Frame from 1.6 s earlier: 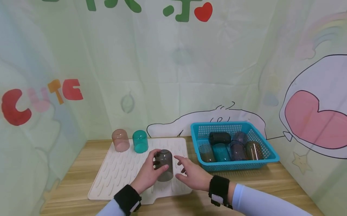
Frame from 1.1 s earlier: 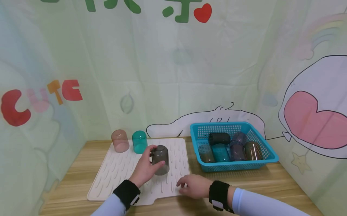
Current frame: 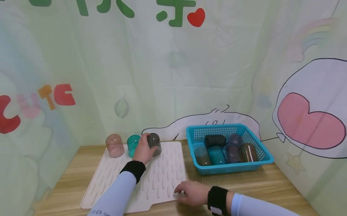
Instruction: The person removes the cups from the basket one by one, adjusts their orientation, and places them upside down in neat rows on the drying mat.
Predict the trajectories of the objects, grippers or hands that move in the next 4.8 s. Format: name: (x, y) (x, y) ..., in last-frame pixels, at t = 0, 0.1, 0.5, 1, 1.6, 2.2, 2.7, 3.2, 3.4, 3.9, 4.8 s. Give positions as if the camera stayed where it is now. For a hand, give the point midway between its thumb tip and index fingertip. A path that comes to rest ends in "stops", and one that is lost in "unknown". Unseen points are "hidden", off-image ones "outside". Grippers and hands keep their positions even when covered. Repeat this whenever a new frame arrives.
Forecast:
left hand: (147, 140) (147, 140) (148, 140) (148, 140) (148, 140) (150, 146) (152, 177) (150, 194) (150, 196) stops
right hand: (170, 195) (170, 195) (171, 196) (170, 196) (170, 196) (170, 196) (170, 196) (170, 195) (170, 195) (170, 190) (206, 144)

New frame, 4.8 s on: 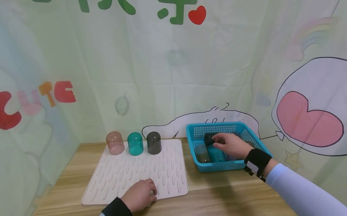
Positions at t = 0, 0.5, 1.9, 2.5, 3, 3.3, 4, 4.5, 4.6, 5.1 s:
amber translucent cup: (248, 151) (248, 151) (246, 151) (245, 150) (246, 150) (245, 148) (244, 144) (240, 139) (238, 137) (227, 133)
right hand: (206, 142) (223, 136) (237, 145) (235, 146) (235, 146) (237, 145) (232, 139) (229, 133) (227, 131) (217, 127)

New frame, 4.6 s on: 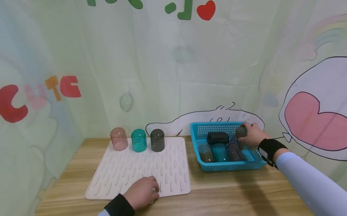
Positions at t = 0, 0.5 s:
amber translucent cup: (243, 137) (232, 133)
right hand: (232, 131) (221, 126)

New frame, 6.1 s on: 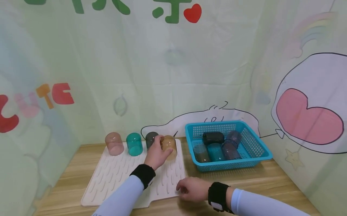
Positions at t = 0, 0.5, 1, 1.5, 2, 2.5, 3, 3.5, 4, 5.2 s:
amber translucent cup: (169, 148) (171, 144) (173, 143) stops
left hand: (161, 142) (163, 138) (166, 137) (167, 137) (168, 136) (162, 152) (151, 177) (150, 191) (149, 194) (149, 196)
right hand: (172, 192) (172, 193) (173, 194) (173, 194) (173, 194) (172, 194) (172, 194) (172, 189) (178, 174) (196, 153)

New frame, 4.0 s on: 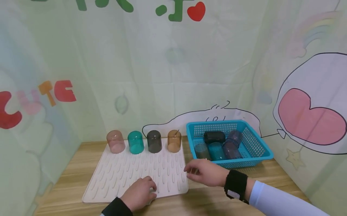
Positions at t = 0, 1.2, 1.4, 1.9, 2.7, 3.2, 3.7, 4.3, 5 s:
amber translucent cup: (202, 152) (202, 152) (202, 152) (203, 153) (204, 153) (204, 152) (206, 149) (204, 143) (201, 140)
right hand: (179, 173) (197, 152) (197, 153) (197, 153) (195, 152) (197, 151) (198, 148) (197, 142) (193, 140)

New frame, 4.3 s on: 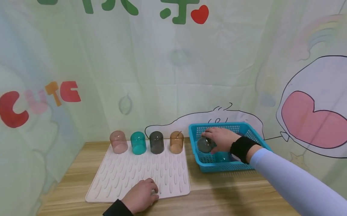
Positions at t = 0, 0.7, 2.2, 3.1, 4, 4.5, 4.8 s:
amber translucent cup: (206, 144) (203, 142) (180, 162) (178, 166) (175, 168) (169, 165) (166, 162)
left hand: (152, 194) (152, 193) (162, 155) (170, 156) (168, 157) (162, 153) (158, 151)
right hand: (199, 144) (195, 141) (173, 158) (171, 162) (168, 166) (171, 172) (172, 180)

